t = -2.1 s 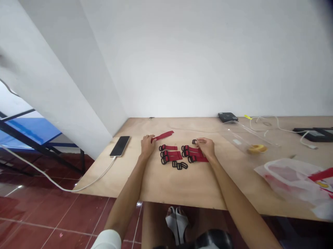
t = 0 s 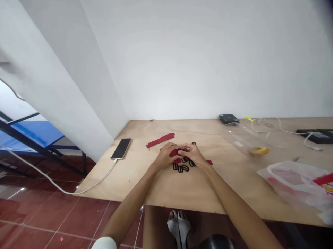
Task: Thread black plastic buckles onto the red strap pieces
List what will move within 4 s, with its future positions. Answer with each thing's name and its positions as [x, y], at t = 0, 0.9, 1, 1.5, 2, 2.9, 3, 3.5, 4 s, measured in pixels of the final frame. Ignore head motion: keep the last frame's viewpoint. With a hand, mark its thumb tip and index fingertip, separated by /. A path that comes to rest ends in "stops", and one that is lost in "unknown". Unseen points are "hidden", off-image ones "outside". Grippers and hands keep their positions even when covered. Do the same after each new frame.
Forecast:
red strap piece: [175, 152] [194, 140] [190, 140] [178, 147] [164, 139] [160, 142] [160, 142] [160, 142] hidden
red strap piece: [172, 150] [172, 150] [172, 150] [172, 150] [172, 150] [177, 149] [177, 148] [177, 149] [184, 147]
black plastic loop buckle: hidden [200, 139] [199, 139] [184, 146] [194, 143] [195, 144] [195, 144] [195, 144] hidden
black plastic loop buckle: [162, 150] [162, 150] [162, 150] [162, 150] [162, 150] [168, 148] [169, 147] hidden hidden
black plastic slider buckle: [169, 152] [175, 161] [175, 163] [177, 165] [177, 165] hidden hidden hidden hidden
black plastic slider buckle: [165, 149] [165, 149] [165, 149] [165, 149] [165, 149] [173, 148] [174, 148] [173, 149] [171, 150]
left hand: [181, 155]/[181, 147] [179, 167]/[178, 164] [182, 170]/[179, 165] [177, 150]/[177, 146] [158, 142]/[158, 139] [173, 150]/[176, 145] [174, 150]/[177, 145] [177, 152]/[181, 148] [172, 150]/[173, 145]
right hand: [180, 151]/[179, 147] [198, 137]/[200, 138] [196, 138]/[198, 138] [182, 146]/[183, 145] [194, 143]/[196, 142] [180, 148]/[179, 148] [182, 148]/[182, 149] [178, 150]/[178, 146] [184, 147]/[184, 143]

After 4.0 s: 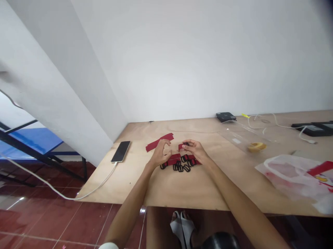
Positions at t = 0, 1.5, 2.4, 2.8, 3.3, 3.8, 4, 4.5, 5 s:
red strap piece: [183, 147] [169, 144] [167, 143] hidden hidden hidden hidden hidden hidden
red strap piece: [174, 156] [174, 156] [175, 152] [175, 151] [178, 150] [178, 151] [178, 149] [174, 151] [181, 144]
black plastic loop buckle: [162, 158] [162, 158] [168, 153] hidden hidden hidden hidden [185, 146] [190, 141]
black plastic slider buckle: [166, 156] [166, 156] [171, 152] [177, 151] [178, 150] [174, 152] hidden hidden hidden
left hand: [172, 151]/[172, 145] [158, 143]/[157, 146] [172, 155]/[174, 149] [176, 154]/[177, 147] [176, 153]/[176, 147] [174, 155]/[175, 153] [175, 157]/[172, 157] [177, 154]/[176, 149] [179, 157]/[176, 150]
right hand: [183, 147]/[183, 143] [192, 141]/[194, 141] [177, 151]/[176, 151] [178, 150]/[179, 150] [181, 149]/[182, 148] [180, 151]/[178, 146] [182, 148]/[181, 144] [180, 147]/[181, 147] [187, 141]/[187, 141]

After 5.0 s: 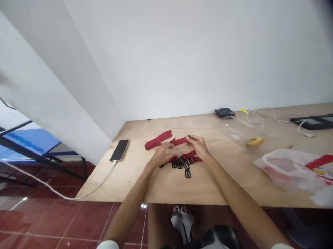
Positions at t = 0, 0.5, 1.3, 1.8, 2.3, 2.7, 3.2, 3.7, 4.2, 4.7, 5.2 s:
red strap piece: [180, 141] [172, 147] [161, 141] hidden hidden hidden hidden hidden hidden hidden hidden
red strap piece: [171, 159] [171, 159] [170, 160] [174, 147] [176, 148] [178, 146] [175, 147] [174, 149] [173, 146] [186, 136] [172, 147]
black plastic loop buckle: [189, 138] [180, 143] [191, 139] [190, 140] hidden hidden hidden hidden hidden hidden hidden
black plastic loop buckle: hidden hidden [160, 165] hidden hidden hidden hidden hidden [184, 142] [198, 134] [178, 144]
black plastic slider buckle: hidden hidden [163, 162] [169, 147] [175, 149] [176, 148] [176, 147] [170, 149] [170, 150] [171, 151] [175, 155]
left hand: [177, 154]/[175, 148] [175, 150]/[173, 146] [165, 160]/[164, 156] [171, 151]/[172, 144] [175, 152]/[176, 145] [175, 151]/[174, 145] [175, 151]/[177, 143] [171, 153]/[174, 148] [175, 151]/[172, 142] [174, 154]/[174, 151] [174, 149]/[174, 146]
right hand: [186, 138]/[186, 138] [178, 145]/[178, 143] [192, 139]/[194, 136] [177, 148]/[174, 144] [177, 148]/[177, 147] [180, 145]/[181, 145] [177, 146]/[176, 145] [177, 150]/[177, 145] [180, 146]/[181, 143] [193, 134]/[195, 132] [177, 146]/[177, 143]

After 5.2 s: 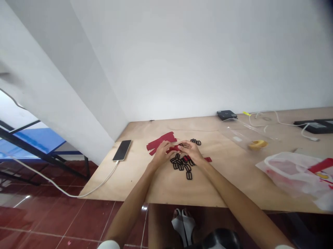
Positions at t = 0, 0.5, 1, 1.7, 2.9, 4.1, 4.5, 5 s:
red strap piece: [174, 148] [166, 140] [164, 141] hidden hidden hidden hidden hidden
red strap piece: [192, 156] [192, 156] [188, 157] [182, 147] [177, 150] [177, 147] [183, 142] [178, 144]
black plastic loop buckle: [180, 145] [193, 141] hidden hidden hidden hidden hidden hidden
black plastic loop buckle: hidden hidden hidden hidden hidden [187, 143] [193, 138] [190, 141]
black plastic slider buckle: hidden [185, 159] [185, 159] [176, 148] [176, 150] [173, 150] [171, 158] [169, 167]
left hand: [176, 150]/[176, 148] [161, 144]/[161, 141] [171, 148]/[173, 149] [177, 152]/[177, 145] [178, 154]/[179, 148] [176, 152]/[178, 146] [178, 152]/[177, 147] [169, 144]/[169, 146]
right hand: [179, 147]/[179, 144] [192, 141]/[195, 139] [189, 158]/[185, 158] [185, 148]/[185, 147] [179, 150]/[180, 148] [183, 144]/[185, 144] [189, 139]/[191, 140] [188, 139]/[189, 143]

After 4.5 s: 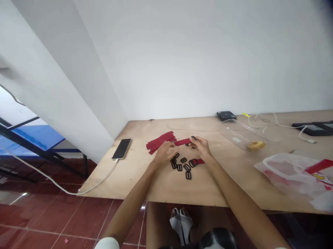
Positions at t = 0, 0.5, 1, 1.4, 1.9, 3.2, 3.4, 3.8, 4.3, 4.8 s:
red strap piece: [183, 142] [177, 143] [167, 142] [170, 142] hidden hidden hidden hidden hidden hidden
red strap piece: [199, 161] [199, 161] [199, 161] [200, 162] [181, 150] [176, 149] [176, 150] [189, 139] [176, 146] [173, 145]
black plastic loop buckle: [191, 163] [191, 163] [191, 163] [189, 157] hidden hidden hidden [198, 138] [188, 146] [195, 138]
black plastic slider buckle: [171, 157] [168, 166] stops
black plastic slider buckle: [195, 162] [195, 162] [195, 162] [192, 158] [180, 150] [169, 150] [170, 150] [172, 149] [196, 168] [196, 168]
left hand: [177, 151]/[176, 146] [169, 144]/[169, 145] [162, 144]/[162, 142] [169, 147]/[170, 144] [179, 155]/[181, 148] [176, 152]/[175, 148] [180, 154]/[180, 147] [175, 154]/[176, 149] [172, 145]/[170, 150] unknown
right hand: [189, 138]/[191, 140] [188, 139]/[189, 143] [196, 147]/[195, 146] [194, 162]/[195, 159] [182, 150]/[181, 150] [183, 147]/[182, 144] [177, 151]/[177, 147] [194, 138]/[196, 139] [181, 145]/[181, 144] [192, 138]/[195, 138]

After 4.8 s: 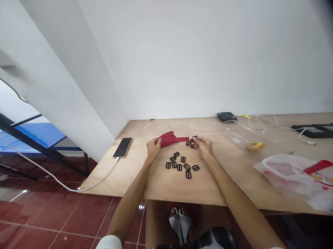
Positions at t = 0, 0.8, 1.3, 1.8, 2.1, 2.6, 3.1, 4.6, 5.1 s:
red strap piece: hidden hidden hidden [166, 154] [166, 154] [162, 143] [176, 148] [176, 146] [177, 149]
right hand: [192, 137]/[195, 138] [189, 146]/[186, 142] [187, 147]/[186, 146] [188, 145]/[187, 147] [186, 148]/[185, 147] [190, 145]/[186, 144] [183, 144]/[182, 143] [181, 146]/[182, 140] [181, 150]/[184, 149]

